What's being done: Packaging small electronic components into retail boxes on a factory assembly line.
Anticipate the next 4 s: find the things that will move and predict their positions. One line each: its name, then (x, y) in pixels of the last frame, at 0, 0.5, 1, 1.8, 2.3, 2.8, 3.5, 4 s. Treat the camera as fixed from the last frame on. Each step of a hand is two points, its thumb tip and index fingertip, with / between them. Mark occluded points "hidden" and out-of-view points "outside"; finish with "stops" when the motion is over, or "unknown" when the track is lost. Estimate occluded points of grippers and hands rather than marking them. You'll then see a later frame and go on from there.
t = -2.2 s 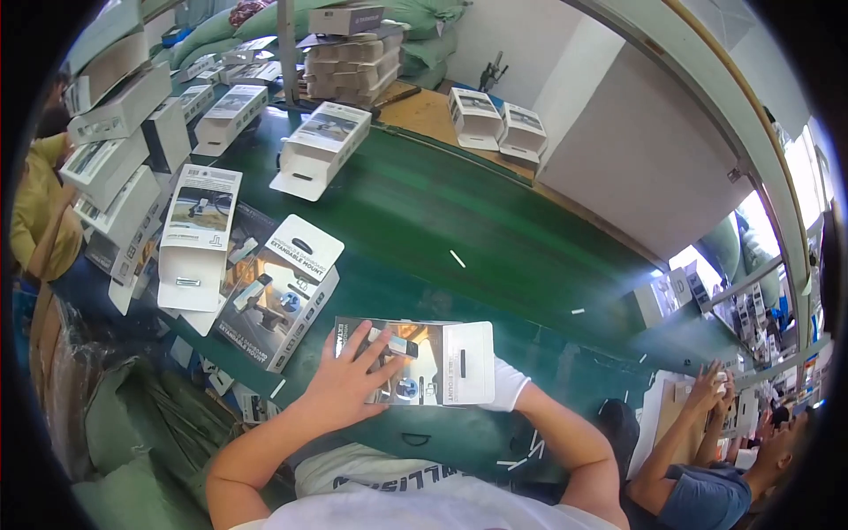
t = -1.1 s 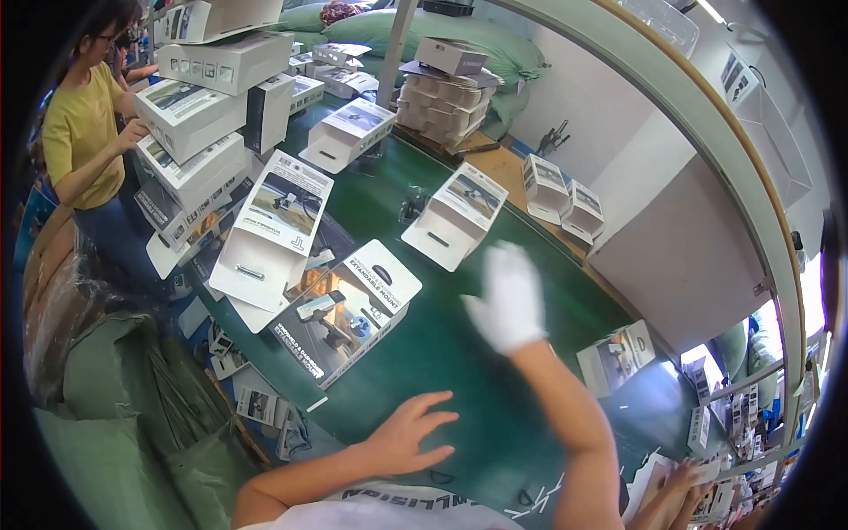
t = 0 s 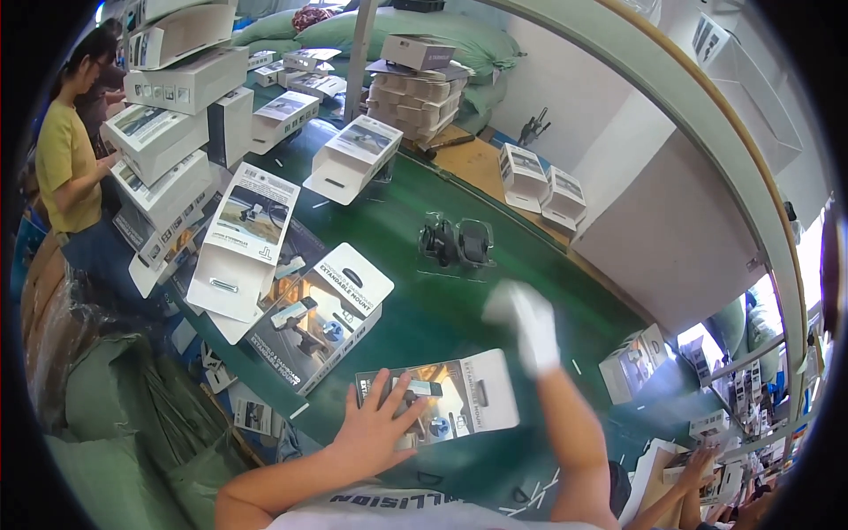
white printed retail box: (437, 400) (449, 383) (479, 416) (621, 351) stops
black mount in clear tray: (456, 244) (531, 311) hidden hidden hidden hidden hidden hidden
white printed retail box: (354, 158) (354, 158) (354, 158) (354, 158) (476, 238) (422, 371) (442, 361) (465, 406)
black mount in clear tray: hidden hidden hidden hidden (422, 220) (422, 220) (540, 347) hidden
left hand: (416, 447)/(425, 398) (418, 441)/(427, 393) (406, 453)/(433, 408) (450, 449)/(453, 406) (414, 459)/(407, 413) (423, 436)/(438, 393) (415, 423)/(429, 383) (411, 443)/(436, 409)
right hand: (496, 309)/(498, 302) (549, 314)/(543, 319) (482, 434)/(478, 407) (581, 317)/(595, 307) (536, 274)/(535, 266) (443, 403)/(447, 356) (553, 351)/(555, 351) (496, 411)/(485, 390)

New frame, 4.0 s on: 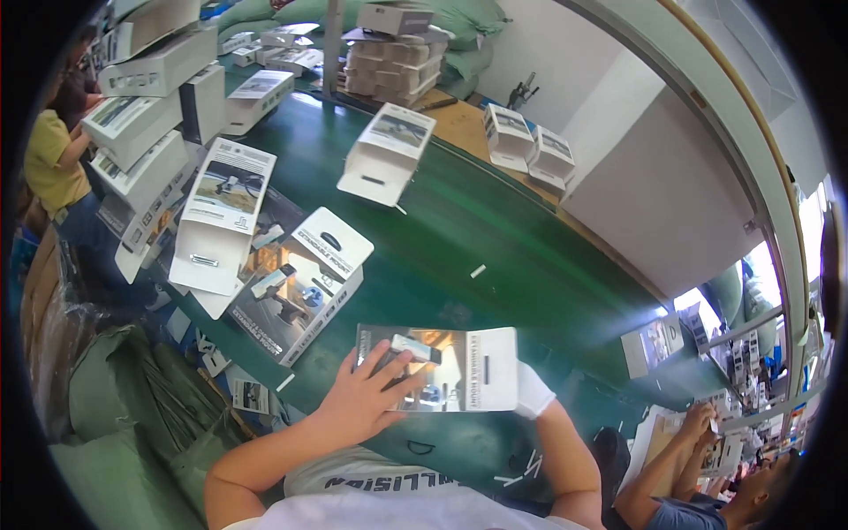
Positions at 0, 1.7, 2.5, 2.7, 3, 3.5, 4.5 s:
white printed retail box: (437, 368) (635, 335) stops
white printed retail box: (387, 154) (398, 353) (420, 354) (419, 351) (422, 363) (445, 366) (653, 347)
black mount in clear tray: hidden (456, 204) (516, 364) (504, 360) (503, 362) hidden hidden
white printed retail box: (258, 101) (258, 101) (258, 101) (258, 101) (258, 101) (258, 101) (370, 142)
left hand: (397, 413)/(419, 375) (410, 405)/(400, 350) (398, 398)/(394, 342) (392, 398)/(392, 341) (386, 400)/(388, 344) (412, 401)/(419, 348) (374, 420)/(366, 373)
right hand: (484, 375)/(472, 353) (422, 375)/(427, 328) (506, 369)/(509, 361) (499, 362)/(497, 361) (477, 367)/(470, 362) (477, 368)/(476, 345) (487, 211)/(484, 198)

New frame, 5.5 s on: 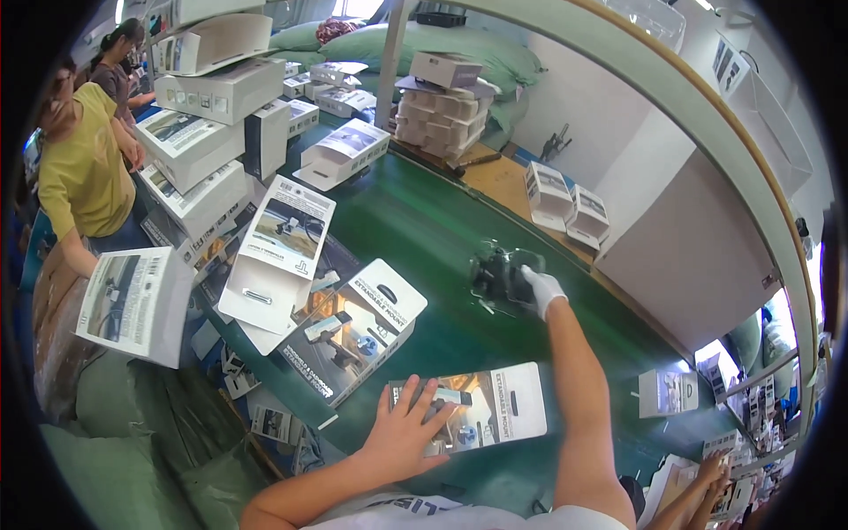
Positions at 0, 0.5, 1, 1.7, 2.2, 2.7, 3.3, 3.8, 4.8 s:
white printed retail box: (468, 409) (494, 435) (479, 438) (622, 383) stops
white printed retail box: (343, 152) (343, 152) (343, 152) (343, 152) (517, 272) (446, 412) (454, 406) (486, 435) (636, 394)
black mount in clear tray: hidden hidden hidden hidden (419, 218) (419, 218) (506, 268) hidden hidden
left hand: (446, 454)/(451, 405) (433, 464)/(461, 422) (435, 458)/(452, 412) (437, 456)/(440, 420) (437, 467)/(439, 423) (448, 455)/(454, 406) (445, 455)/(444, 406) (436, 463)/(455, 413) (462, 459)/(468, 423)
right hand: (526, 269)/(526, 279) (520, 434)/(515, 424) (510, 424)/(502, 410) (442, 272)/(444, 234) (573, 292)/(566, 279) (455, 450)/(453, 404) (527, 268)/(521, 271) (505, 424)/(492, 417) (613, 329)/(623, 315)

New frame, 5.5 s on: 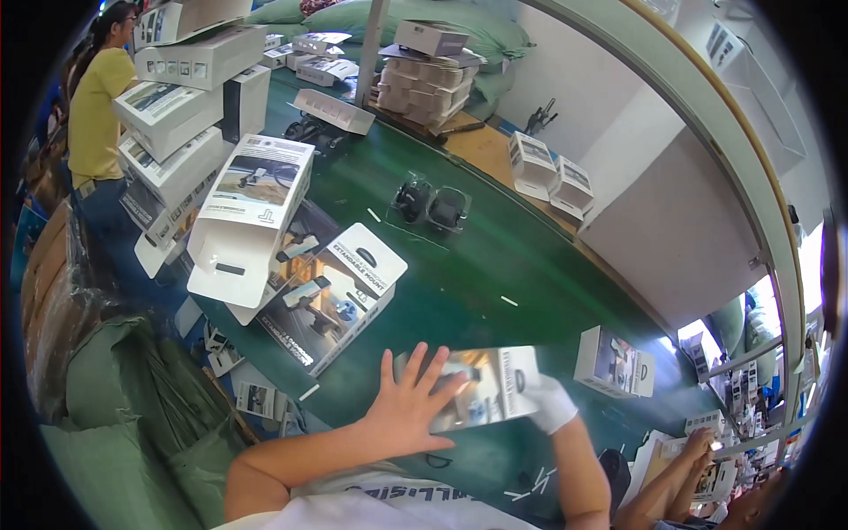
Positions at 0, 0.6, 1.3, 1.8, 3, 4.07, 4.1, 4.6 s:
white printed retail box: (470, 387) (442, 379) (463, 391) (462, 392) (454, 399) (481, 403) (480, 402) (489, 394)
black mount in clear tray: (429, 205) (458, 225) (519, 383) (516, 364) hidden hidden hidden hidden
left hand: (452, 425)/(456, 371) (417, 438)/(424, 383) (403, 434)/(425, 383) (395, 433)/(414, 381) (388, 436)/(405, 384) (388, 436)/(411, 388) (389, 435)/(411, 387) (418, 437)/(433, 387)
right hand: (522, 393)/(517, 373) (477, 226)/(489, 240) (491, 390)/(490, 384) (486, 377)/(492, 364) (485, 382)/(486, 379) (470, 425)/(481, 367) (467, 427)/(478, 368) (495, 420)/(477, 392)

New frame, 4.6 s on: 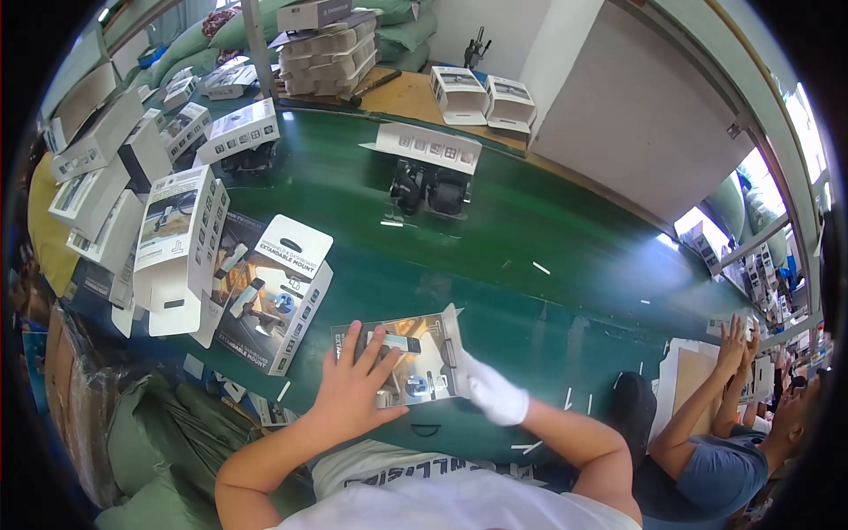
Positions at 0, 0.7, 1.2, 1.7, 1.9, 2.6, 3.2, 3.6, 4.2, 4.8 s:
white printed retail box: (395, 358) (610, 266) (610, 266) (610, 266) hidden hidden hidden hidden hidden hidden
white printed retail box: (427, 147) (449, 153) (443, 194) (402, 341) (410, 341) (422, 338) (425, 354) (580, 294) (634, 301) (634, 301)
black mount in clear tray: (429, 191) (429, 191) (429, 191) (429, 191) (429, 191) (518, 354) hidden hidden hidden hidden
white printed retail box: (238, 131) (238, 131) (238, 131) (238, 131) (238, 131) (238, 131) (238, 131) (238, 131) (377, 123) (394, 358)
left hand: (402, 407)/(399, 352) (415, 411)/(409, 367) (402, 387)/(370, 333) (419, 386)/(423, 336) (412, 394)/(416, 341) (406, 377)/(412, 327) (416, 388)/(421, 338) (423, 408)/(419, 359) (376, 412)/(350, 361) (420, 390)/(410, 332)
right hand: (469, 374)/(449, 345) (443, 163)/(449, 137) (510, 223)/(513, 211) (449, 363)/(452, 334) (494, 296)/(492, 287) (511, 347)/(514, 335) (493, 334)/(482, 311) (597, 250)/(611, 239) (472, 148)/(465, 133) (447, 335)/(447, 301)

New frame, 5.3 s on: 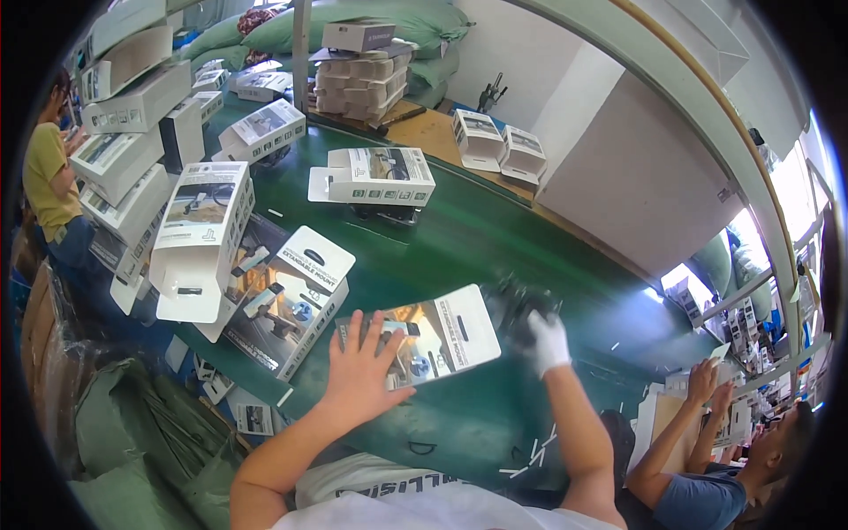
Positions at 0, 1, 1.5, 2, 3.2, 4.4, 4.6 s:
white printed retail box: (421, 339) (473, 357) (615, 329) (615, 329) hidden hidden hidden
white printed retail box: (375, 176) (375, 176) (404, 207) (414, 359) (385, 518) (292, 205) (271, 218)
left hand: (412, 388)/(403, 332) (445, 405)/(447, 354) (412, 437)/(414, 399) (411, 400)/(405, 349) (384, 460)/(345, 430) (269, 274)/(260, 197) (294, 277)/(294, 198)
right hand: (532, 314)/(529, 311) (525, 347)/(531, 351) (445, 215)/(449, 203) (486, 372)/(482, 356) (585, 295)/(577, 294) (513, 377)/(514, 367) (540, 342)/(552, 321)

